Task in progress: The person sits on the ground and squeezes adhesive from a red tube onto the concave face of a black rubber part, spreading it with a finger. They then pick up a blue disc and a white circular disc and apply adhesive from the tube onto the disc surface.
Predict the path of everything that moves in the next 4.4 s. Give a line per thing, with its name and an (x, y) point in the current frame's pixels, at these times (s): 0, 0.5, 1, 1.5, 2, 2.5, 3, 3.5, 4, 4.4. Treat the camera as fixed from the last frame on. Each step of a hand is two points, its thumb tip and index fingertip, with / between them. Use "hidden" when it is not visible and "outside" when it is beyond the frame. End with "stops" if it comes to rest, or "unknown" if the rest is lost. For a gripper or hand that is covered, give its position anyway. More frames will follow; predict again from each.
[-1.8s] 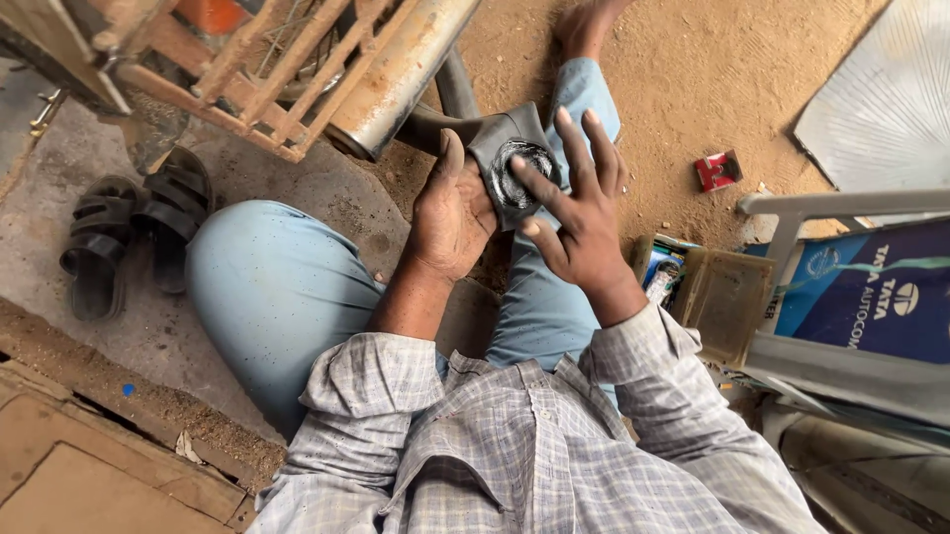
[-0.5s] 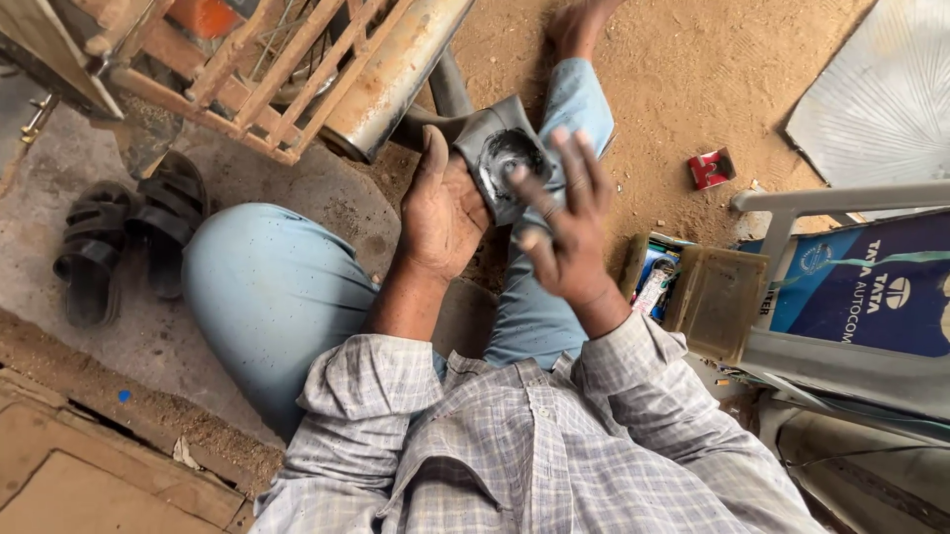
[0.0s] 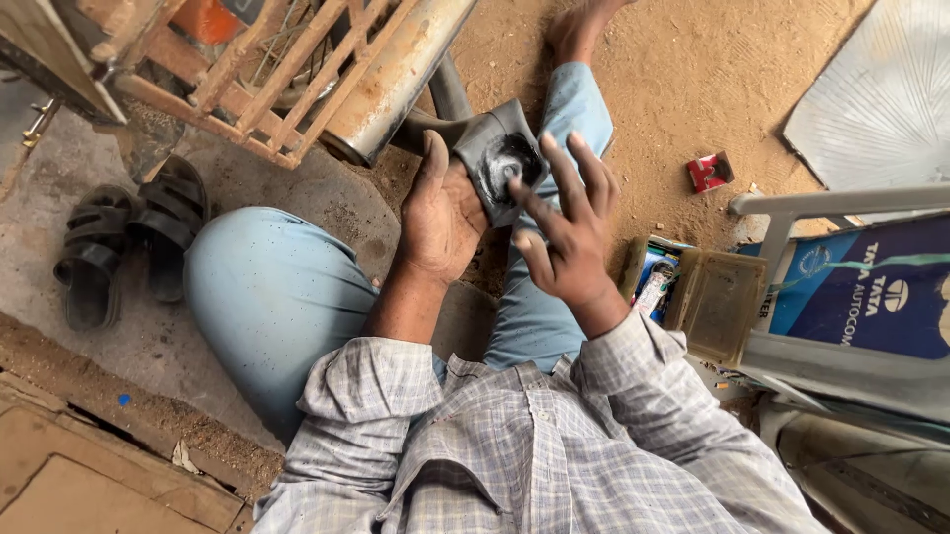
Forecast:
black rubber inner tube: (502, 159) (505, 158) (503, 158) (502, 158) (500, 158) (497, 159) (501, 159) (510, 160) (532, 162) (530, 166)
left hand: (424, 135)/(507, 126) (423, 132)/(509, 132) (416, 133)/(501, 128) (415, 131)/(498, 126) (420, 129)/(502, 124) (420, 130)/(502, 125) (420, 128)/(501, 124) (439, 149)/(454, 177) (490, 154)/(517, 138) (485, 157)/(516, 170)
right hand: (520, 232)/(516, 180) (541, 218)/(536, 175) (538, 233)/(533, 180) (535, 230)/(533, 180) (547, 216)/(543, 170) (502, 233)/(497, 183) (536, 224)/(526, 183) (720, 196)/(730, 184) (649, 279)/(671, 280) (659, 285)/(684, 276)

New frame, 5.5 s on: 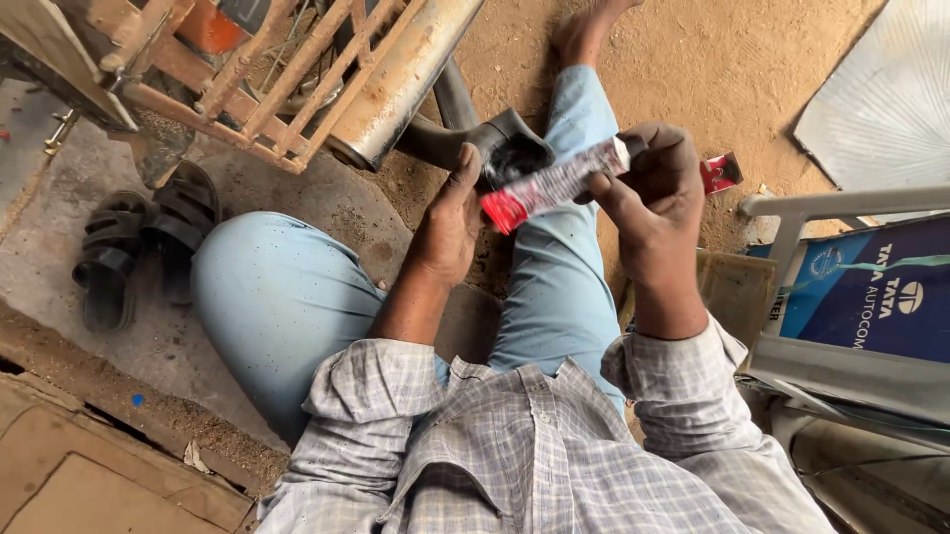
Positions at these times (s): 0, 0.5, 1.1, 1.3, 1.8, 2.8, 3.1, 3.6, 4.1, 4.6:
red and white adhesive tube: (554, 184) (524, 173) (519, 173) (519, 175) (530, 181) (597, 132) (583, 128) (560, 134) (556, 138) (549, 144)
small black tube cap: (632, 147) (601, 162) (596, 162) (596, 165) (609, 165) hidden hidden hidden hidden hidden
left hand: (464, 150)/(504, 133) (467, 156)/(506, 172) (461, 157)/(500, 171) (461, 158)/(499, 170) (460, 158)/(490, 176) (449, 145)/(501, 133) (449, 147)/(509, 137) stops
right hand: (598, 179)/(626, 138) (611, 165)/(605, 164) (600, 166)/(604, 152) (602, 166)/(616, 138) (640, 146)/(631, 134) (603, 154)/(606, 158) (586, 144)/(594, 142) (557, 153)/(567, 148) (567, 153)/(576, 146) (559, 160)/(569, 156)

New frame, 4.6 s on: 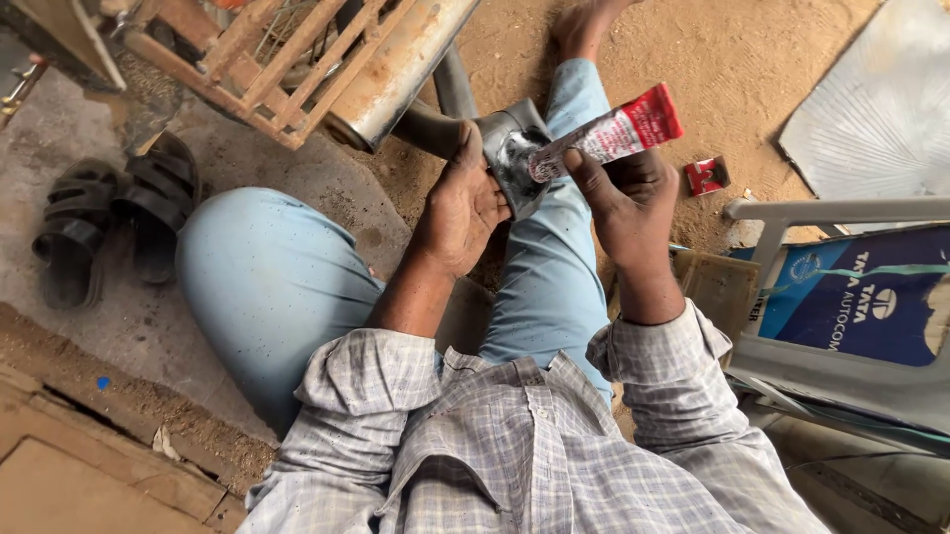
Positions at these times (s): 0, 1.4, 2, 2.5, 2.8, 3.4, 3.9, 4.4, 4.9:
black rubber inner tube: (515, 154) (514, 154) (519, 159) (524, 134) (521, 136) (513, 134) stops
red and white adhesive tube: (607, 133) (616, 129) (683, 104) (567, 196) (519, 209) (507, 205) (522, 209) (517, 214) (526, 217)
small black tube cap: hidden hidden hidden hidden hidden hidden (564, 195) (523, 205) hidden
left hand: (461, 130)/(525, 128) (455, 128)/(522, 127) (458, 134)/(518, 129) (558, 253)/(532, 133) (550, 208)/(522, 143) (527, 215)/(506, 167) (533, 215)/(503, 161) (526, 212)/(501, 171) (526, 217)/(509, 164)
right hand: (573, 156)/(583, 152) (587, 150)/(601, 147) (692, 109)/(671, 130) (593, 204)/(563, 207) (544, 230)/(516, 249) (590, 210)/(570, 213) (579, 198)/(584, 160) (547, 215)/(539, 162) (515, 214)/(534, 153)

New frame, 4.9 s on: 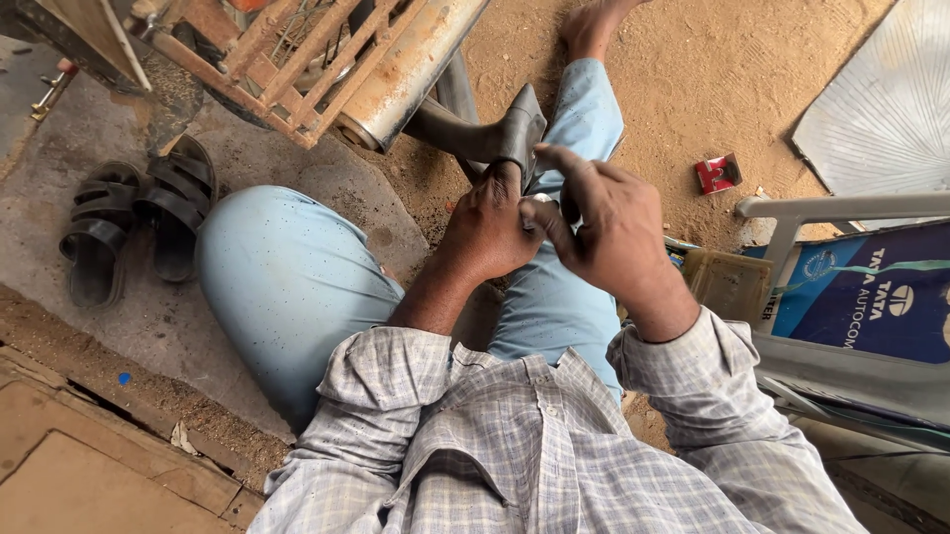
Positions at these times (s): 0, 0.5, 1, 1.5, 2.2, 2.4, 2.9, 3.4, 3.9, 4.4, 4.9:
black rubber inner tube: (517, 131) (518, 131) (500, 118) (512, 137) (519, 143) stops
red and white adhesive tube: (533, 209) (539, 207) (682, 211) (661, 280) stops
left hand: (533, 213)/(516, 161) (537, 208)/(518, 154) (538, 172)/(509, 102) (459, 121)/(500, 104) (467, 131)/(513, 120) stops
right hand: (522, 208)/(541, 149) (541, 211)/(543, 154) (717, 182)/(738, 158) (691, 217)/(722, 206) (514, 221)/(530, 159) (516, 221)/(527, 160) (511, 223)/(516, 161) (534, 208)/(540, 153) (520, 210)/(523, 146) (519, 228)/(516, 173) (519, 218)/(522, 159)

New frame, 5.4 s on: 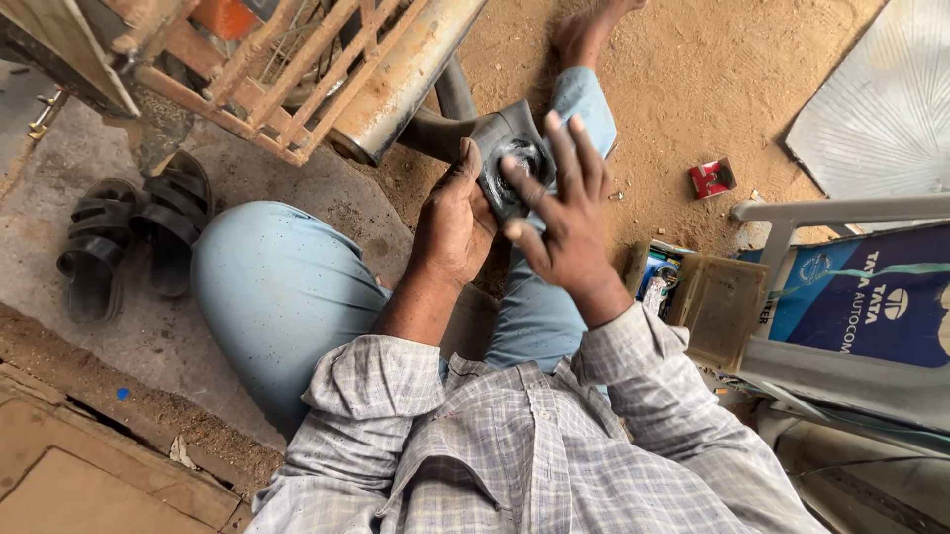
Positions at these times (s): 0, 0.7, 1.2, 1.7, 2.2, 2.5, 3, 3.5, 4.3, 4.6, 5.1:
right hand: (509, 222)/(509, 155) (529, 217)/(527, 162) (541, 217)/(534, 164) (530, 235)/(523, 185) (519, 217)/(522, 159) (532, 229)/(523, 184) (527, 207)/(524, 154) (528, 214)/(528, 160) (556, 224)/(546, 186) (512, 267)/(509, 219) (503, 260)/(498, 209)

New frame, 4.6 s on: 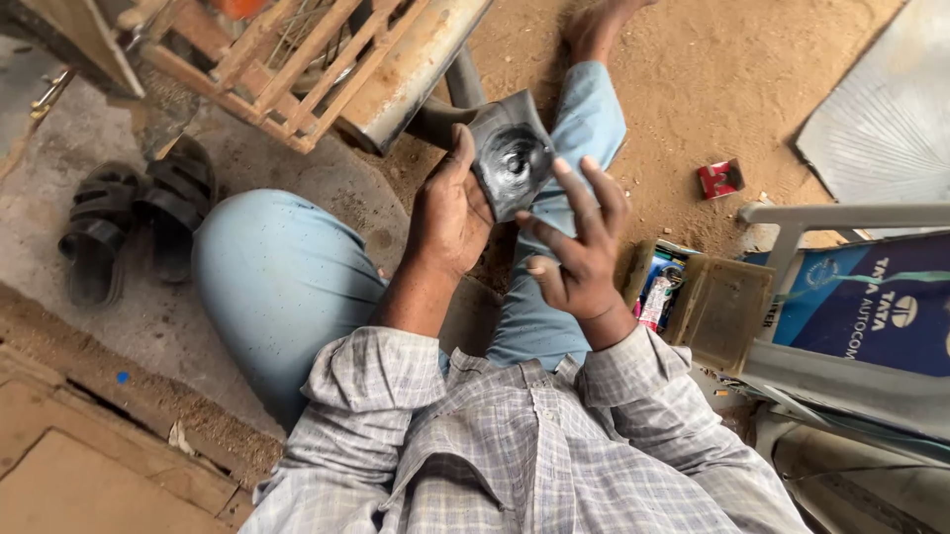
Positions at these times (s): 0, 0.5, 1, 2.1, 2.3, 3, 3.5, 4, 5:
black rubber inner tube: (511, 153) (511, 155) (511, 150) (516, 156) (514, 157) (511, 147) (514, 155) (507, 156) (488, 135)
left hand: (454, 129)/(502, 121) (456, 130)/(504, 124) (462, 135)/(502, 127) (463, 132)/(506, 124) (459, 129)/(502, 120) (461, 119)/(503, 108) (469, 120)/(500, 114) (459, 124)/(486, 115) (500, 200)/(485, 154)
right hand: (517, 263)/(514, 214) (508, 255)/(504, 203) (497, 251)/(487, 189) (579, 197)/(582, 131) (568, 206)/(563, 151) (639, 253)/(647, 258) (681, 288)/(688, 280) (674, 277)/(676, 270) (743, 232)/(738, 224)

